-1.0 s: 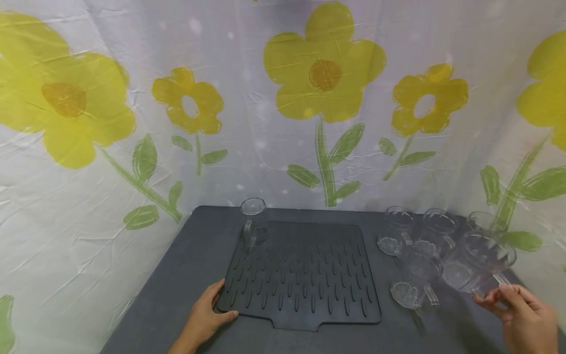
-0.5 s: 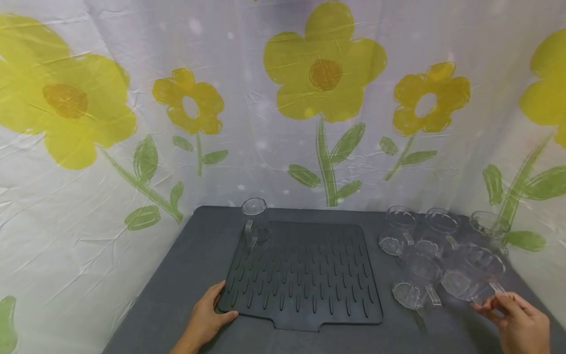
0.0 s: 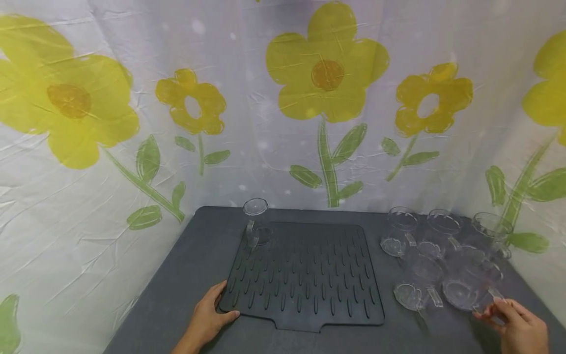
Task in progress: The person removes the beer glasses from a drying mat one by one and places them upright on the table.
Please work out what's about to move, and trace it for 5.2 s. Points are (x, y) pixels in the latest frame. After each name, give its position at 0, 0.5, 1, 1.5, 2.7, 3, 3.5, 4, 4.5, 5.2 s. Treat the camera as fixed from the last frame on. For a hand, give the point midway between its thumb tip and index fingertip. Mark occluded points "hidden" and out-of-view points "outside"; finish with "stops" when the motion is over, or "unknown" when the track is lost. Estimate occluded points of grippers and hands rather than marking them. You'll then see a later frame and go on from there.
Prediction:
right hand: (483, 297) (484, 299) (486, 299) (497, 293) (534, 289) (517, 283) (445, 253) (384, 233) (337, 228) (294, 225)

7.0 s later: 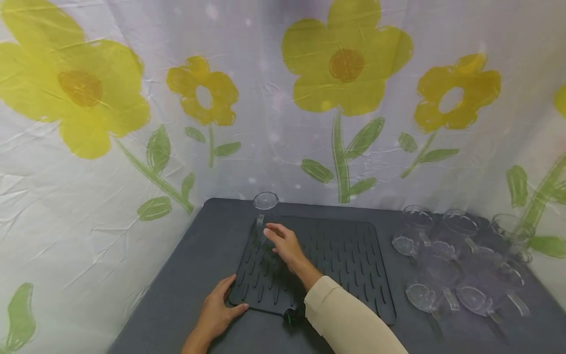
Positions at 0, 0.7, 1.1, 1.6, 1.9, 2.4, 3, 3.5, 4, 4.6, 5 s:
clear beer mug with handle: (267, 214) (267, 214) (267, 214) (267, 214) (266, 214) (265, 214) (268, 216) (277, 220) (288, 229) (319, 243) (331, 246)
right hand: (262, 227) (257, 224) (255, 222) (248, 223) (248, 225) (248, 229) (254, 234) (264, 244) (272, 257) (302, 276) (315, 281)

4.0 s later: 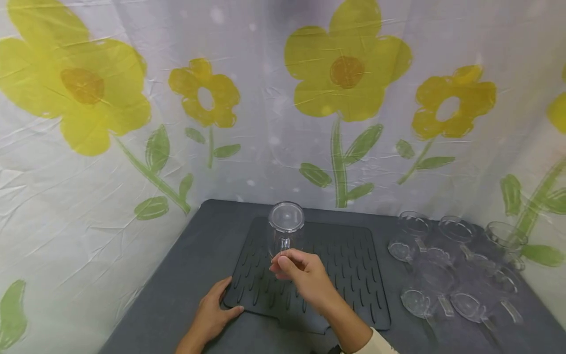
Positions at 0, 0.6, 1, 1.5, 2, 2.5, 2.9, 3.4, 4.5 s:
clear beer mug with handle: (286, 231) (316, 246) (328, 250) (334, 252) (332, 255) (334, 259) (341, 260) (347, 260) (345, 266)
left hand: (234, 291) (233, 291) (234, 291) (233, 291) (233, 291) (233, 291) (234, 288) (252, 263) (305, 255)
right hand: (270, 259) (298, 278) (312, 284) (324, 284) (328, 286) (328, 286) (326, 289) (328, 292) (325, 298)

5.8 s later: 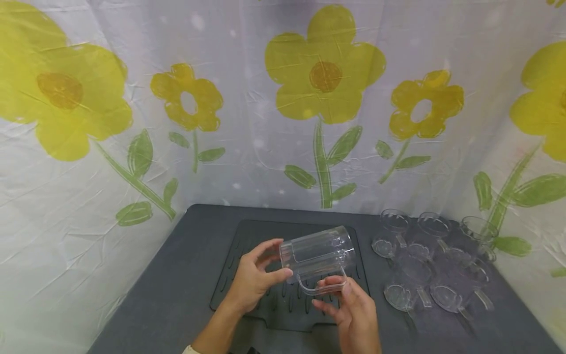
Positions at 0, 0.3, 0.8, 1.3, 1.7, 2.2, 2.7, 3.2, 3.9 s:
clear beer mug with handle: (317, 256) (316, 255) (314, 255) (311, 258) (311, 255) (321, 245) (347, 238) (384, 233) (452, 230)
left hand: (283, 255) (285, 261) (290, 264) (296, 268) (297, 267) (282, 261) (253, 259) (228, 267) (221, 279)
right hand: (329, 281) (333, 275) (324, 272) (315, 279) (315, 278) (326, 273) (355, 266) (396, 264) (466, 264)

